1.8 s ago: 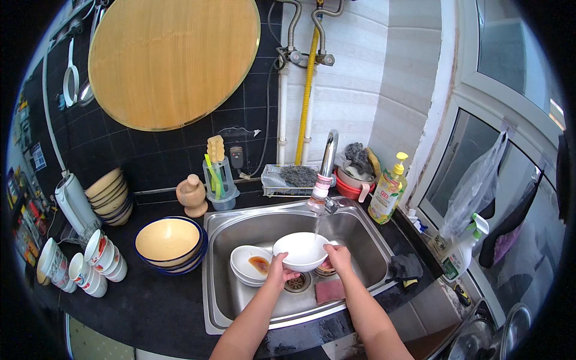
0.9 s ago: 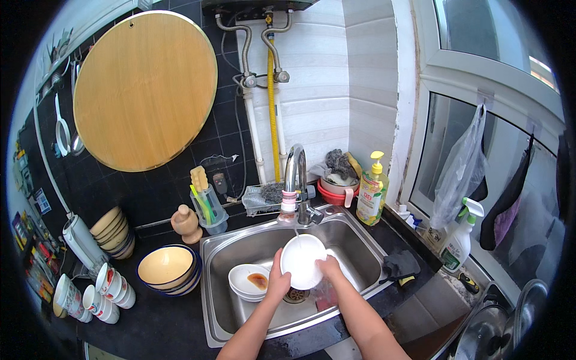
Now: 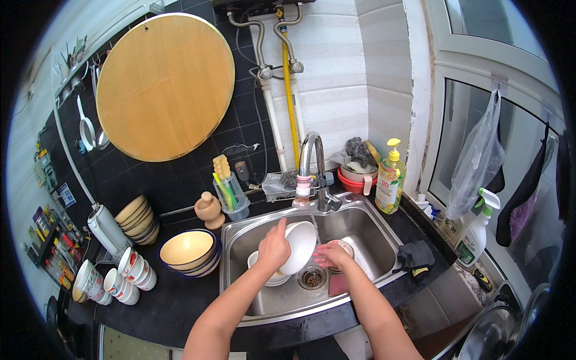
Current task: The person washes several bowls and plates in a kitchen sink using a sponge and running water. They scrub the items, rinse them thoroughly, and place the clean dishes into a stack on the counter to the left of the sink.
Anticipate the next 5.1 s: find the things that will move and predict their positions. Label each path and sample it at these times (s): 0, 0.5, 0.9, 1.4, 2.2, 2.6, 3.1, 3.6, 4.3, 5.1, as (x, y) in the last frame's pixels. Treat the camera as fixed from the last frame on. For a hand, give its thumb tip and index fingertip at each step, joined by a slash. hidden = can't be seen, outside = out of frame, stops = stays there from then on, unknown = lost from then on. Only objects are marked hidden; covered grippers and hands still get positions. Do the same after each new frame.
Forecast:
white bowl: (298, 247) (285, 248) (259, 266) (194, 303) (186, 303) (175, 304) stops
white bowl: (267, 267) (267, 267) (267, 267) (267, 267) (262, 265) (258, 266) (312, 248) (321, 242) (319, 240) (302, 248)
left hand: (283, 240)/(283, 220) (274, 253)/(278, 228) (240, 261)/(232, 242) (176, 309)/(176, 298) (168, 310)/(169, 304) (155, 299)/(146, 287) (209, 278)/(214, 270) (294, 252)/(298, 248) (310, 250)/(308, 245) (296, 249)/(307, 253)
right hand: (319, 250)/(316, 250) (323, 249)/(323, 246) (327, 252)/(324, 252) (329, 252)/(326, 252) (281, 282)/(287, 278) (277, 273)/(283, 268) (338, 227)/(330, 230) (355, 223)/(340, 225) (359, 225)/(343, 225) (332, 235)/(324, 236)

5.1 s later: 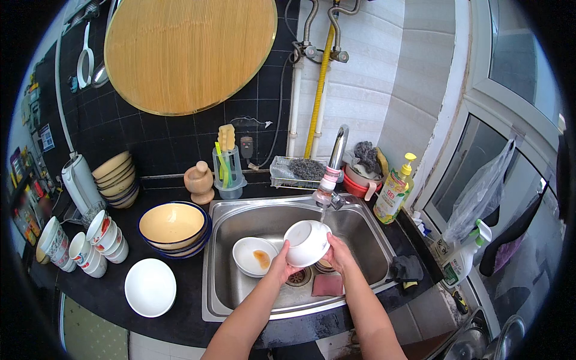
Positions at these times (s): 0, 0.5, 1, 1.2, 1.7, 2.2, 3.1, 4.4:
white bowl: (307, 244) (315, 238) (307, 249) (310, 238) (317, 238) (315, 246) (315, 250) (318, 231)
left hand: (289, 242)/(297, 248) (332, 262)/(331, 242) (312, 225)/(311, 225) (331, 237)/(333, 225) (305, 233)/(295, 223) (297, 220)/(303, 230) (316, 255)/(314, 242) (304, 239)/(305, 240)
right hand: (329, 234)/(320, 233) (336, 233)/(329, 234) (321, 235)/(313, 235) (333, 233)/(325, 232) (343, 232)/(332, 229) (344, 231)/(330, 230) (320, 237)/(317, 228) (338, 232)/(334, 228)

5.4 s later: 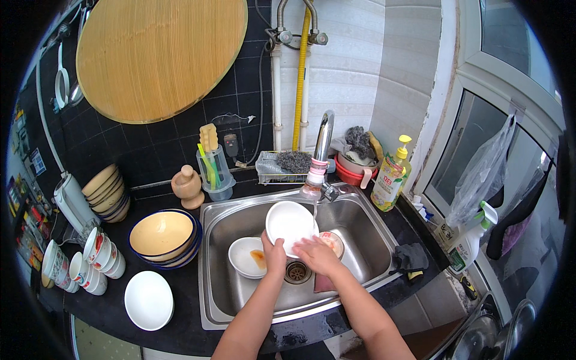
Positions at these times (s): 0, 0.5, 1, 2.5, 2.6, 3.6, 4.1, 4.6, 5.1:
white bowl: (292, 229) (305, 237) (315, 241) (309, 227) (309, 228) (305, 234) (305, 233) (303, 238) (302, 238)
left hand: (281, 241)/(272, 230) (291, 247)/(285, 236) (296, 248)/(294, 237) (326, 262)/(320, 244) (322, 260)/(314, 243) (299, 248)/(280, 226) (288, 250)/(280, 229) (289, 242)/(289, 240) (290, 236)/(286, 225)
right hand: (298, 254)/(295, 247) (302, 254)/(302, 241) (298, 254)/(296, 235) (333, 232)/(335, 219) (334, 232)/(336, 218) (309, 247)/(319, 239) (322, 236)/(329, 228) (329, 234)/(328, 240) (315, 249)/(318, 249)

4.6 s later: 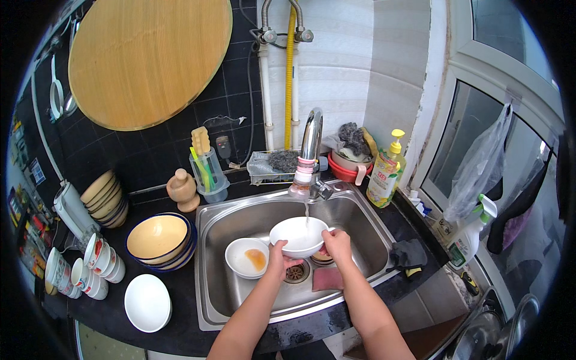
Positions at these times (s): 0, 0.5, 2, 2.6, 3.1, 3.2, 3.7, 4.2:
white bowl: (299, 237) (297, 237) (279, 239) (252, 238) (227, 247) (210, 244) (130, 283) (150, 293)
left hand: (285, 241)/(285, 239) (285, 236)/(281, 225) (268, 232)/(268, 207) (237, 245)/(243, 217) (199, 240)/(194, 217) (178, 237)/(176, 221) (107, 272)/(110, 272) (131, 288)/(127, 285)
right hand: (325, 232)/(324, 238) (312, 248)/(315, 248) (307, 243)/(304, 239) (310, 240)/(312, 234) stops

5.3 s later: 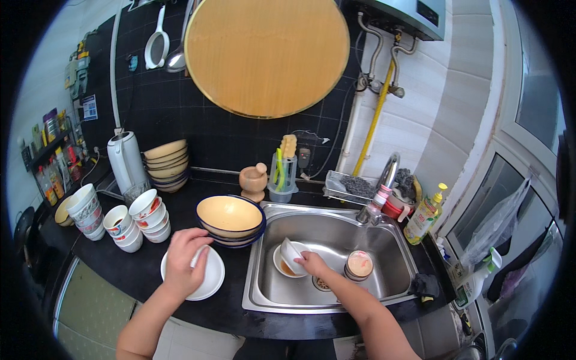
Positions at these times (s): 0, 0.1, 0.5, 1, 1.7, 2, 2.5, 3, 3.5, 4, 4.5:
white bowl: (294, 256) (305, 253) (351, 252) (354, 251) (356, 251) (350, 249) (350, 248) (351, 249) (343, 244) (352, 243) (361, 242)
left hand: (207, 250)/(209, 242) (234, 254)/(238, 247) (316, 256)/(317, 257) (327, 243)/(330, 245) (345, 252)/(337, 243) (348, 262)/(332, 243) (347, 264)/(336, 243) (348, 262)/(334, 242) (327, 244)/(328, 244) (338, 251)/(325, 241) (356, 270)/(362, 250)
right hand: (297, 259)/(300, 258) (310, 250)/(309, 252) (372, 241)/(361, 241) (378, 240)/(366, 241) (378, 243)/(365, 242) (371, 242)/(361, 245) (346, 246)/(361, 233) (369, 238)/(362, 241) (359, 241)/(352, 240) (369, 243)/(362, 240) (372, 243)/(368, 243)

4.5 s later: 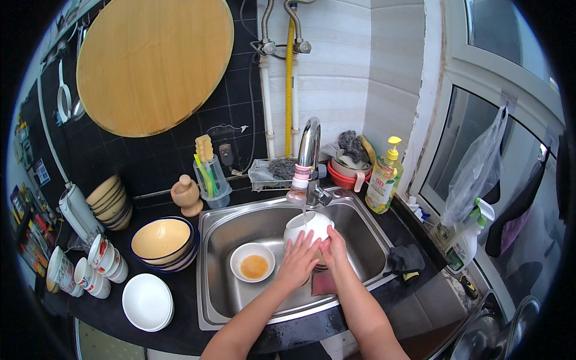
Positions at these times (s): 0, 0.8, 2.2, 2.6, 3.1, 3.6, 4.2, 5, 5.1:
white bowl: (309, 231) (302, 241) (298, 242) (294, 240) (296, 243) (297, 236) (295, 234) (297, 238) (297, 239)
left hand: (316, 261)/(314, 238) (299, 226)/(290, 213) (281, 254)/(282, 245) (276, 249)/(275, 240) (274, 249)/(271, 235) (321, 270)/(316, 249) (288, 251)/(275, 236) (289, 252)/(277, 241) (291, 254)/(280, 241)
right hand: (329, 225)/(325, 226) (328, 226)/(316, 225) (291, 264)/(289, 248) (286, 267)/(282, 250) (314, 241)/(320, 235) (321, 235)/(323, 225) (308, 247)/(311, 244) (316, 240)/(322, 237) (316, 245)/(322, 240)

